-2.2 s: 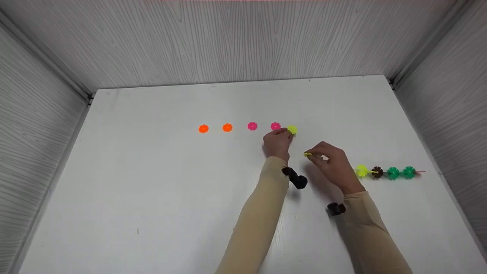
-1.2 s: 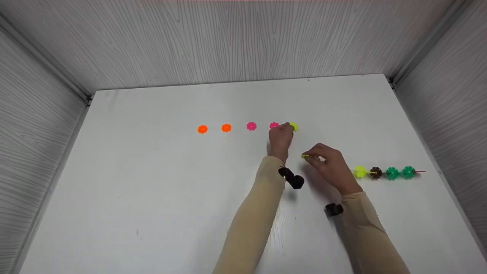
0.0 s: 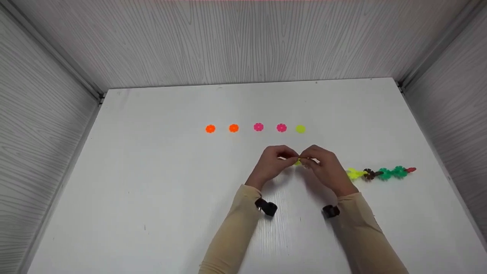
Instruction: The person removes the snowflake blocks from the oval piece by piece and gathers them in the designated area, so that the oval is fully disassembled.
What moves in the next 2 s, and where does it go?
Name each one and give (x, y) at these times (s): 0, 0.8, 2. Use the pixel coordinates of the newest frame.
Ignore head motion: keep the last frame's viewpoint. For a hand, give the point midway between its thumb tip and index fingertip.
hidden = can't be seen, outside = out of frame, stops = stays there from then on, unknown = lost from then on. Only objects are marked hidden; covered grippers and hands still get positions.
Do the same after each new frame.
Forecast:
yellow snowflake block: (299, 161) (290, 169) (288, 175)
left hand: (294, 154) (282, 163) (281, 168)
right hand: (296, 157) (293, 168) (291, 173)

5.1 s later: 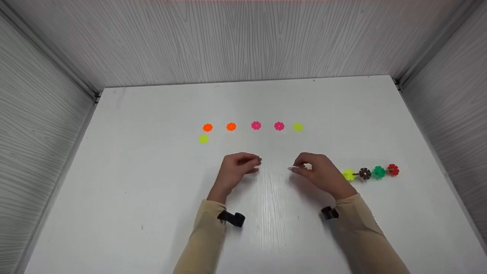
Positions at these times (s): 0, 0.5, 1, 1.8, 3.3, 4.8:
chain of multicolored snowflake blocks: (354, 174) (346, 175) (337, 169) (336, 168) (334, 169) (347, 169)
white snowflake block: (292, 168) (284, 171) (279, 171) (278, 173) (275, 174) (228, 139)
left hand: (255, 156) (280, 168) (273, 166) (272, 167) (267, 167) (222, 135)
right hand: (289, 167) (281, 168) (283, 167) (282, 171) (278, 171) (290, 168)

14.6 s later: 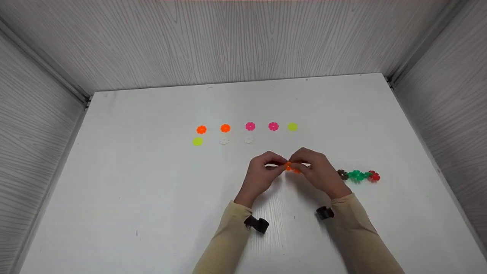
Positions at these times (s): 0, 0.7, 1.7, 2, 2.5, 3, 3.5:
orange snowflake block: (288, 166) (282, 164) (281, 168) (280, 167) (280, 168) (267, 157) (270, 140)
left hand: (283, 160) (275, 157) (275, 160) (274, 159) (273, 159) (260, 150) (264, 134)

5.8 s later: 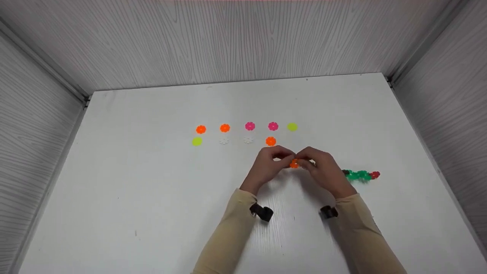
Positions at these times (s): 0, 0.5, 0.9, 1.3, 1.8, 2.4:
chain of multicolored snowflake blocks: (348, 174) (343, 173) (340, 168) (340, 173) (341, 173) (351, 172)
orange snowflake block: (294, 164) (289, 168) (287, 169) (285, 172) (286, 171) (288, 149)
left hand: (292, 153) (285, 161) (280, 162) (279, 165) (278, 164) (281, 145)
right hand: (291, 159) (289, 160) (290, 167) (288, 170) (289, 171) (298, 161)

